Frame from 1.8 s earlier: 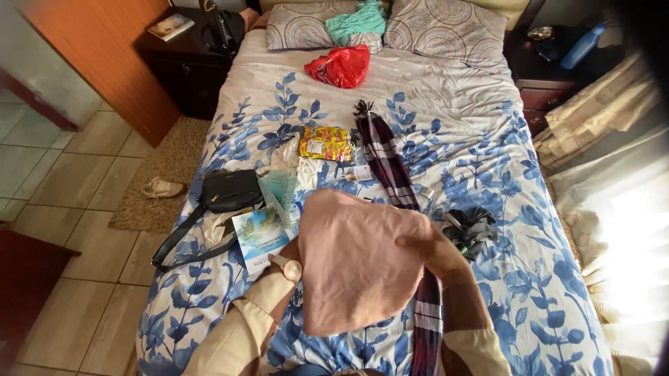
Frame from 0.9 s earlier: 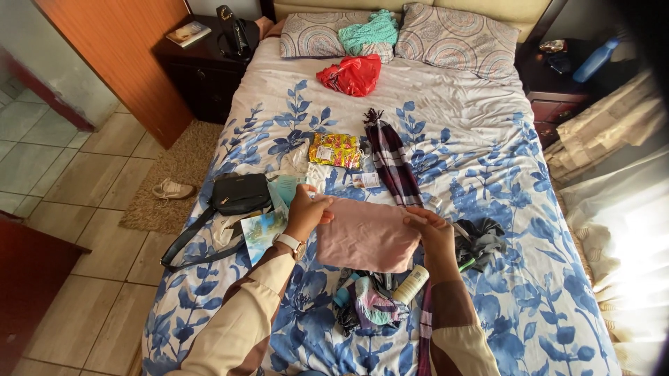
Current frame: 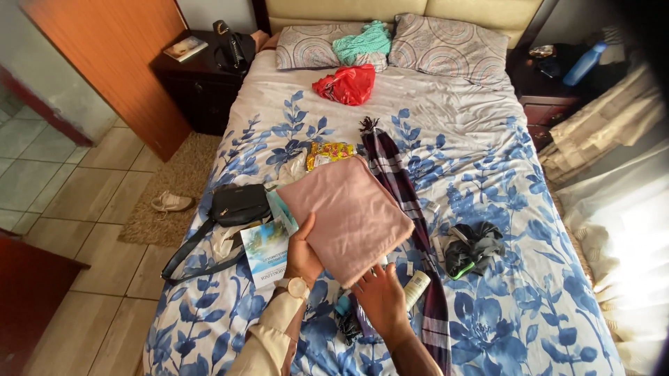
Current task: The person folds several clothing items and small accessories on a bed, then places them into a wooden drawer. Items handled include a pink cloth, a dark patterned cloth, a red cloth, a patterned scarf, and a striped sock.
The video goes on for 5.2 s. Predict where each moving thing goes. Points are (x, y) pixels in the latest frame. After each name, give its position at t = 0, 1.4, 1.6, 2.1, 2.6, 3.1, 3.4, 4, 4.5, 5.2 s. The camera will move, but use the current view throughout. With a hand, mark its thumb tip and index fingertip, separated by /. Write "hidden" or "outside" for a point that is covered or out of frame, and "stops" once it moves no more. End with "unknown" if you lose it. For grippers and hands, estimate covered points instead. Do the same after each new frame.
pink cloth: (345, 217) (362, 254) (365, 252) (366, 250) (371, 247) (373, 239) (372, 249) (367, 262) (360, 288) outside
left hand: (314, 216)/(325, 207) (337, 247)/(308, 198) (333, 233)/(322, 197) (337, 220)/(352, 225) (354, 209)/(373, 217) (371, 253)/(370, 225) (372, 238)/(360, 206) (374, 271)/(371, 253) (362, 297)/(357, 276) outside
right hand: (385, 261)/(360, 252) (408, 222)/(395, 234) (415, 227)/(402, 234) (395, 216)/(404, 224) (394, 230)/(364, 237) (408, 226)/(363, 220) (403, 236)/(368, 230) (395, 245)/(403, 220) (376, 234)/(364, 243) (245, 299)/(242, 273)

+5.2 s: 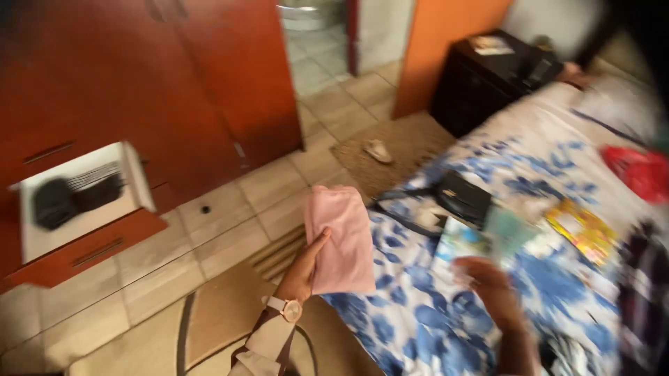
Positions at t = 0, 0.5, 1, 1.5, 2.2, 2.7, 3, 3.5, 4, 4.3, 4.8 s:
pink cloth: (341, 240) (156, 249) (71, 199) (77, 187) (106, 169) (110, 167) (97, 160) (103, 161) (91, 166) hidden hidden
left hand: (331, 231)/(335, 230) (146, 240)/(130, 225) (60, 212)/(52, 211) (85, 205)/(87, 191) (134, 189)/(126, 178) (134, 195)/(131, 188) (113, 193)/(110, 183) (110, 200)/(104, 188) (135, 211)/(135, 199) (193, 241)/(197, 220) (304, 368)/(323, 360)
right hand: (469, 280)/(484, 260) (176, 229)/(175, 232) (100, 200)/(103, 204) (87, 188)/(93, 187) (104, 175)/(109, 164) (108, 174)/(107, 166) (102, 177)/(101, 169) (105, 181)/(107, 170) (135, 200)/(142, 183) (188, 227)/(201, 212) outside

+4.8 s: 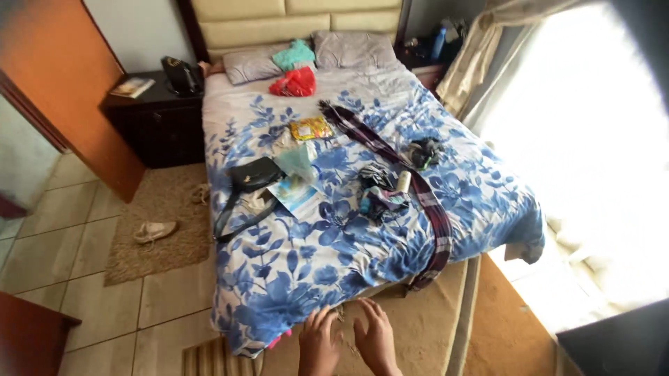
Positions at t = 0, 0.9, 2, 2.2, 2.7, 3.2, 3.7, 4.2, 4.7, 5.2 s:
black belt with gold buckle: hidden (385, 190) (406, 76) (416, 33) (398, 80) (391, 95) (390, 100) (393, 97) (391, 107) (392, 100)
left hand: (339, 339)/(337, 316) (388, 188)/(384, 187) (406, 68)/(403, 71) (413, 35)/(410, 39) (394, 68)/(397, 71) (393, 81)/(395, 85) (389, 90)/(391, 94) (392, 83)/(394, 87) (387, 93)/(386, 103) (394, 89)/(395, 93)
right hand: (358, 323)/(357, 301) (399, 187)/(396, 185) (406, 66)/(398, 54) (416, 22)/(413, 8) (408, 56)/(393, 45) (392, 75)/(386, 70) (396, 79)/(388, 73) (400, 81)/(388, 75) stops

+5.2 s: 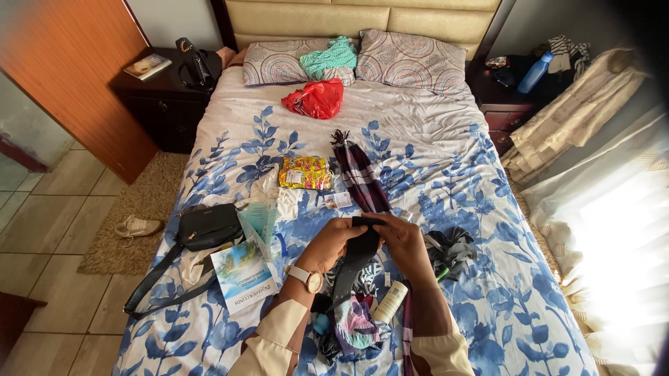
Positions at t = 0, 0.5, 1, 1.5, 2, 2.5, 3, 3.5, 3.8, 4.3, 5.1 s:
black belt with gold buckle: (360, 249) (361, 243) (360, 240) (362, 247) (365, 253) (359, 256) (359, 264) (361, 247) (347, 228) (346, 243) (352, 245)
left hand: (371, 226)/(376, 229) (373, 226)/(372, 227) (367, 224)/(372, 227) (371, 222)/(373, 226) (375, 226)/(379, 223) (367, 231)/(369, 220) (372, 235)/(374, 229) (365, 209)/(363, 201) (332, 180)/(331, 173) (317, 190)/(316, 180) (358, 219)/(361, 208)
right hand: (373, 225)/(365, 212) (371, 228)/(364, 204) (382, 235)/(360, 219) (379, 225)/(365, 218) (375, 227)/(368, 212) (367, 235)/(366, 211) (380, 224)/(369, 220) (387, 234)/(383, 211) (360, 290)/(351, 285) (392, 290)/(378, 266) (357, 225)/(361, 205)

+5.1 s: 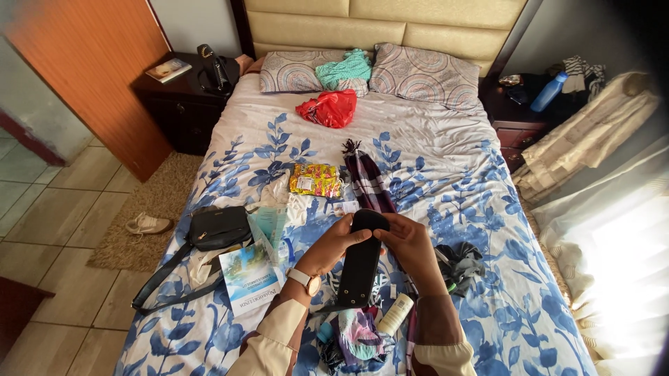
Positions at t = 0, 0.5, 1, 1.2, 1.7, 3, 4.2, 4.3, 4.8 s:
black belt with gold buckle: (362, 254) (365, 250) (371, 251) (367, 246) (378, 233) (378, 253) (372, 254) (369, 253) (238, 331)
left hand: (370, 229)/(372, 218) (369, 258)/(376, 243) (375, 254)/(385, 243) (381, 237)/(390, 234) (381, 191)/(384, 190) (384, 237)/(385, 209) (364, 222)/(370, 215) (362, 225)/(366, 215) (223, 300)/(222, 270)
right hand: (368, 235)/(372, 215) (387, 227)/(386, 218) (394, 225)/(402, 216) (389, 221)/(398, 205) (392, 251)/(381, 225) (392, 225)/(386, 207) (377, 259)/(380, 243) (368, 261)/(374, 232) (266, 307)/(251, 290)

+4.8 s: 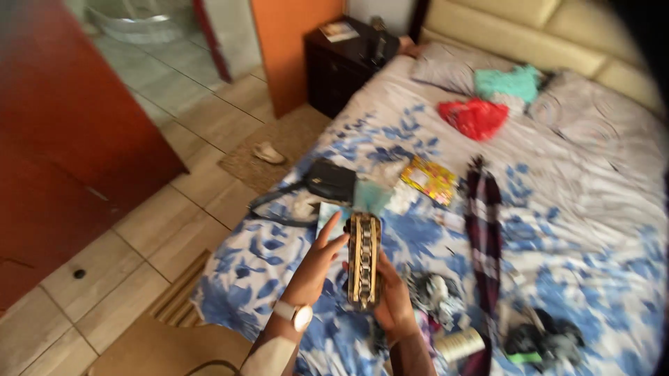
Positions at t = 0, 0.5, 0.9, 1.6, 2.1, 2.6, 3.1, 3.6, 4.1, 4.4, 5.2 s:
black belt with gold buckle: (364, 261) outside outside outside outside outside outside outside hidden hidden hidden
left hand: (349, 233)/(350, 210) (36, 316)/(51, 307) outside outside outside outside outside outside (102, 338)/(105, 326) outside/(204, 374) (378, 343)/(386, 335)
right hand: (372, 259)/(362, 240) (90, 334)/(80, 316) outside outside outside outside outside outside (86, 348)/(96, 327) outside/(213, 371) (396, 352)/(399, 351)

